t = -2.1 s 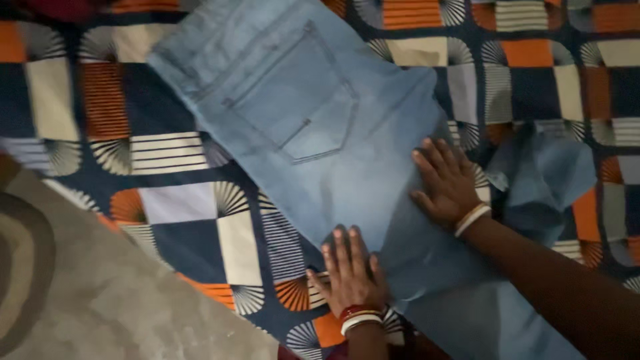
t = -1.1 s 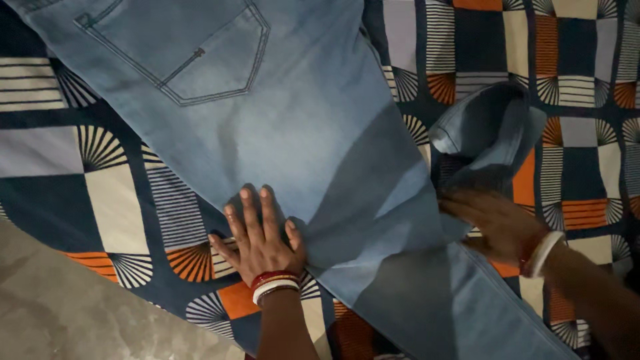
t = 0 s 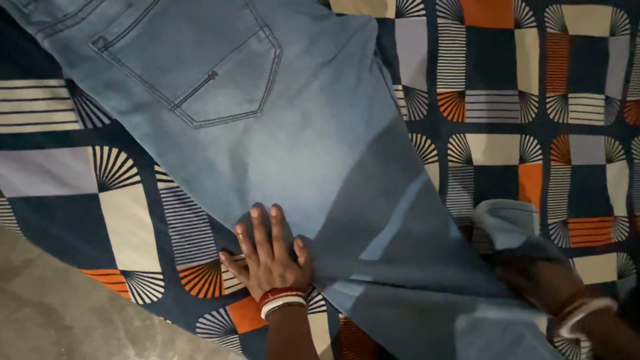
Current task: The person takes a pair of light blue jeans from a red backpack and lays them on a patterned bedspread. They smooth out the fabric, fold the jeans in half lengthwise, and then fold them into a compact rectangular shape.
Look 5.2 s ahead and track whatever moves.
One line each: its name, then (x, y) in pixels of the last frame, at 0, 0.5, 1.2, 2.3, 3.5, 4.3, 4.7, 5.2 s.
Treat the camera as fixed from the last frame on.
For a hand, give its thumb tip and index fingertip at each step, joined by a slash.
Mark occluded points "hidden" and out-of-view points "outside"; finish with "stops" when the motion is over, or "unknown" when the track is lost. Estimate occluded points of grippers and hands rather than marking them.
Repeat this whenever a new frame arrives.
light blue jeans: (355, 220) (358, 215) (352, 219) (343, 218) (339, 214) (345, 211) (350, 208) (348, 205)
left hand: (295, 240)/(273, 209) (294, 238)/(272, 206) (295, 245)/(273, 213) (326, 290)/(303, 257) (322, 294)/(300, 260) (325, 289)/(303, 258) (355, 303)/(325, 277) (352, 304)/(323, 277)
right hand: (504, 274)/(511, 272) (425, 323)/(423, 309) (425, 336)/(416, 317) (365, 289)/(367, 249) (427, 255)/(441, 216) (427, 254)/(438, 215) (431, 254)/(443, 217) (433, 255)/(446, 218)

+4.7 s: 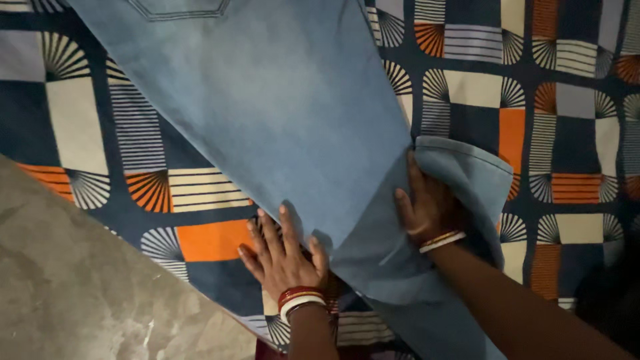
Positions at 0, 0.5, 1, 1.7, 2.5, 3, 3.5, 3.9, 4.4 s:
light blue jeans: (312, 135) (309, 131) (309, 131) (319, 125) (313, 121) (314, 120) (313, 116) (314, 115) (308, 136)
left hand: (311, 237)/(280, 207) (308, 239)/(279, 206) (307, 236)/(278, 204) (314, 234)/(286, 202) (311, 236)/(281, 203) (313, 234)/(284, 201) (313, 231)/(284, 198) (314, 224)/(287, 192) (316, 224)/(285, 194)
right hand: (396, 191)/(412, 153) (398, 191)/(415, 153) (396, 226)/(401, 187) (401, 336)/(390, 321) (396, 292)/(391, 276) (378, 278)/(373, 259) (361, 217)/(372, 173) (365, 210)/(376, 168) (360, 210)/(371, 172)

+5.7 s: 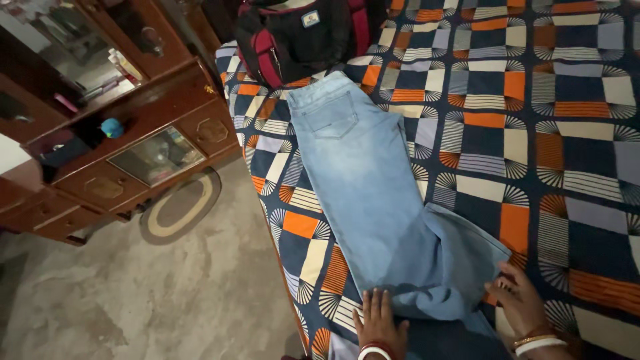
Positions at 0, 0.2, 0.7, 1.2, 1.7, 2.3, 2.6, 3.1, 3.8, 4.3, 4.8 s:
light blue jeans: (370, 205) (371, 203) (370, 203) (366, 197) (362, 196) (364, 189) (363, 189) (362, 192) (366, 197) (364, 192) (361, 197)
left hand: (406, 325)/(383, 291) (404, 321)/(381, 288) (402, 302)/(387, 282) (389, 303)/(394, 297) (376, 302)/(388, 300) (385, 310)/(393, 307) (396, 316)/(395, 308) (402, 324)/(402, 311) (435, 332)/(441, 316) (398, 316)/(392, 311) (388, 308)/(389, 297)
right hand: (487, 281)/(497, 265) (482, 268)/(499, 255) (482, 269)/(472, 249) (478, 291)/(454, 280) (458, 322)/(435, 329) (462, 334)/(443, 340) (456, 325)/(437, 327) (464, 284)/(454, 274) (434, 290)/(433, 275) (455, 303)/(440, 284) (456, 301)/(445, 299)

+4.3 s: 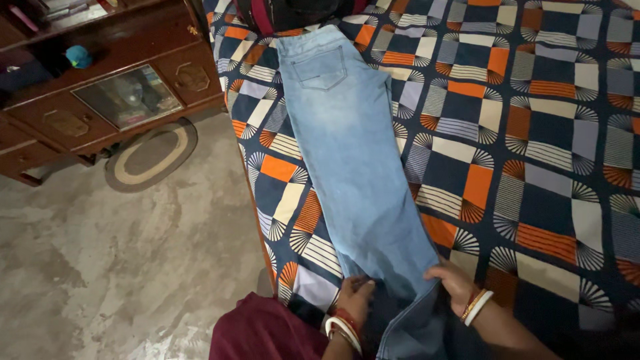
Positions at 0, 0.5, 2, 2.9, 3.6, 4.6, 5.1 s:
left hand: (371, 282)/(366, 277) (365, 272)/(366, 262) (362, 279)/(360, 281) (375, 293)/(372, 292) (368, 300)/(364, 293) (365, 291)/(363, 294) (367, 292)/(361, 293)
right hand: (427, 274)/(415, 256) (428, 272)/(418, 270) (434, 272)/(425, 278) (436, 267)/(429, 274) (444, 265)/(443, 269) (377, 256)/(370, 227) (406, 246)/(413, 214)

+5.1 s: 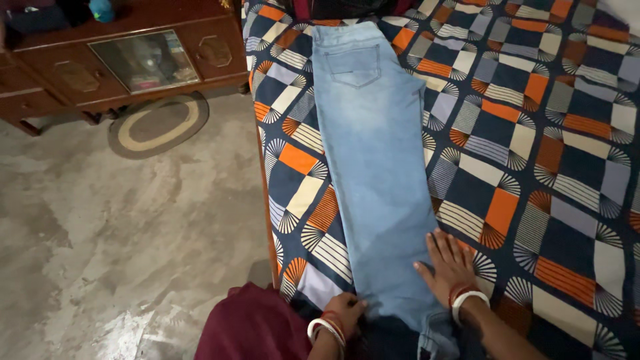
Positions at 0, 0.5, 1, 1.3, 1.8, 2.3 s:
left hand: (365, 301)/(358, 301) (365, 302)/(358, 302) (369, 308)/(361, 307) (371, 309)/(365, 309) (377, 310)/(375, 308) (384, 321)/(380, 318)
right hand: (416, 263)/(428, 232) (350, 260)/(344, 230) (369, 301)/(351, 271) (409, 291)/(395, 264) (444, 305)/(436, 280) (445, 309)/(442, 278)

